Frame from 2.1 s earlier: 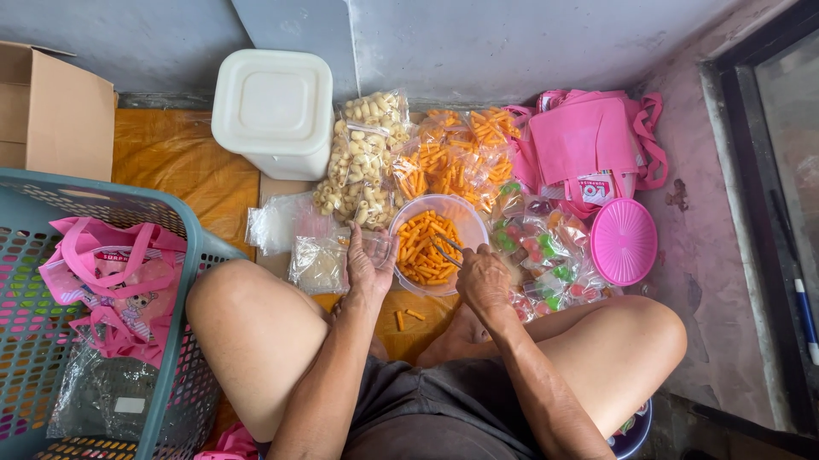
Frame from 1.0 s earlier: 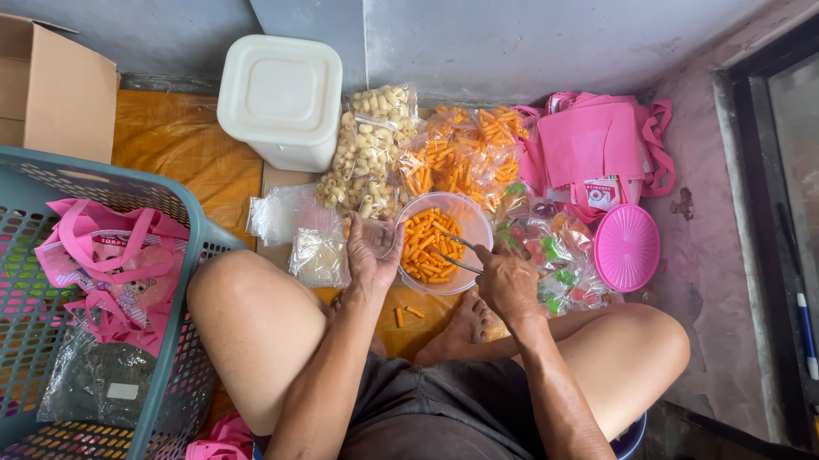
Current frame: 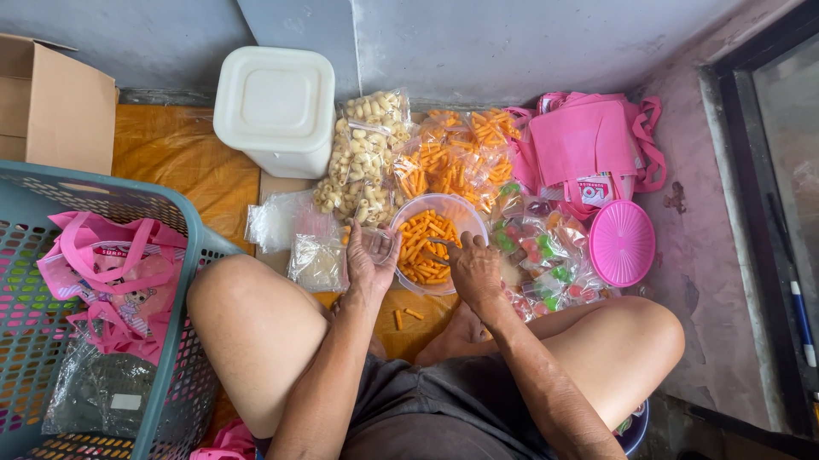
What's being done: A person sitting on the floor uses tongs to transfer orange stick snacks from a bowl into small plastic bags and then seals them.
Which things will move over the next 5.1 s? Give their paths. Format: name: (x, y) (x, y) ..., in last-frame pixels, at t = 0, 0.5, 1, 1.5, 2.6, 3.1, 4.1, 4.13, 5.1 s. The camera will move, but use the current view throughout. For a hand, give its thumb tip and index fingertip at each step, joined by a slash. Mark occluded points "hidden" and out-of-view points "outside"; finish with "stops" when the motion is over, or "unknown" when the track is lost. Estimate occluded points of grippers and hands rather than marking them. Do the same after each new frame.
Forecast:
metal tongs: (443, 252) (459, 256) (422, 265) (418, 265) (448, 256) (419, 263) (439, 276) (442, 275) (417, 266)
left hand: (348, 215)/(368, 227) (345, 215)/(365, 227) (345, 216)/(370, 225) (372, 219)/(384, 226) (343, 218)/(361, 225) (352, 219)/(377, 227) (344, 216)/(368, 228) (344, 216)/(367, 228) (372, 221)/(387, 225)
right hand: (459, 255)/(453, 251) (480, 277)/(469, 256) (439, 301)/(436, 261) (429, 295)/(424, 257) (474, 277)/(461, 260) (451, 293)/(435, 254) (463, 282)/(456, 276) (465, 281)/(457, 273) (437, 296)/(432, 261)

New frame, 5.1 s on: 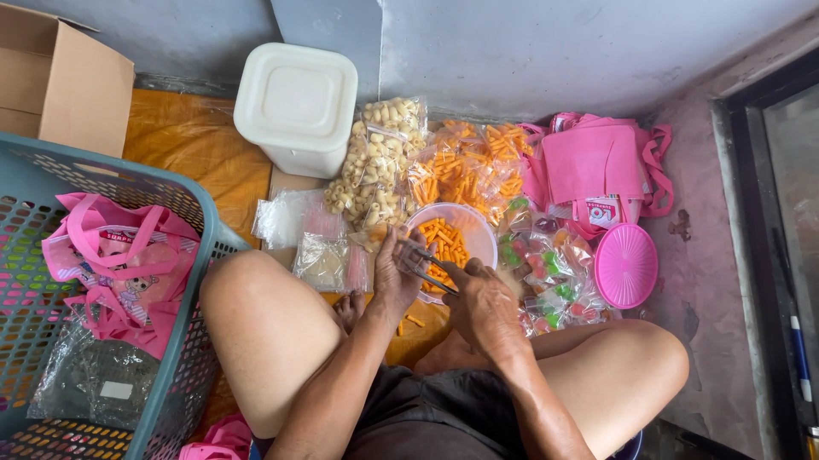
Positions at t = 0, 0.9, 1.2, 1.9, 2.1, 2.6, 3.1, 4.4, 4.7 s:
metal tongs: (431, 270) (470, 253) (445, 266) (458, 250) (455, 252) (482, 253) (441, 269) (461, 257) (456, 280)
small clear plastic bag: (395, 245) (379, 241) (382, 238) (379, 240) (379, 239) (378, 241) (385, 235) (381, 239) (378, 239)
left hand: (387, 221)/(401, 226) (368, 216)/(377, 222) (374, 215)/(385, 223) (368, 214)/(378, 226) (369, 215)/(378, 226) (365, 215)/(377, 227) (373, 211)/(391, 220) (371, 217)/(386, 222) (371, 216)/(385, 224)
right hand: (449, 301)/(446, 266) (487, 277)/(487, 263) (479, 301)/(472, 270) (473, 271)/(474, 257) (470, 271)/(473, 262) (493, 283)/(496, 260) (453, 304)/(456, 277) (475, 291)/(473, 257) (479, 295)/(470, 275)

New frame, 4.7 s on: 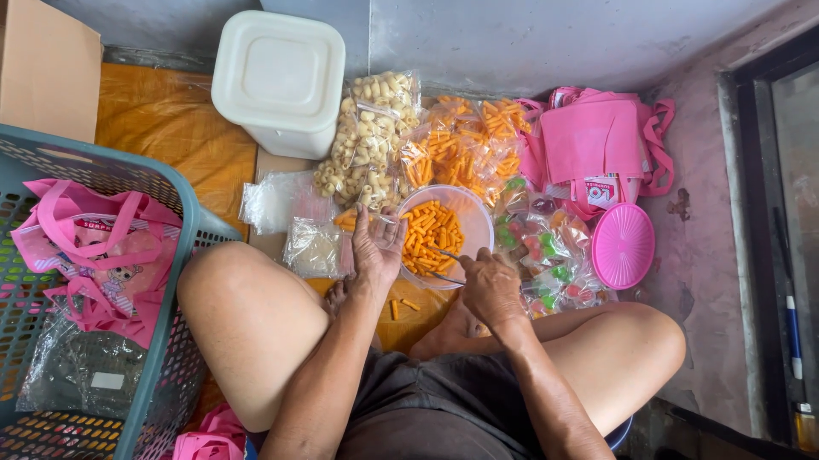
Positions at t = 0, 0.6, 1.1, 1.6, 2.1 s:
metal tongs: (448, 267) (465, 266) (429, 260) (435, 260) (438, 264)
left hand: (359, 203)/(374, 211) (349, 204)/(368, 211) (369, 203)/(396, 205) (345, 202)/(366, 208) (349, 207)/(364, 211)
right hand: (472, 282)/(462, 262) (482, 301)/(483, 272) (441, 290)/(439, 257) (457, 280)/(449, 255) (460, 286)/(449, 265)

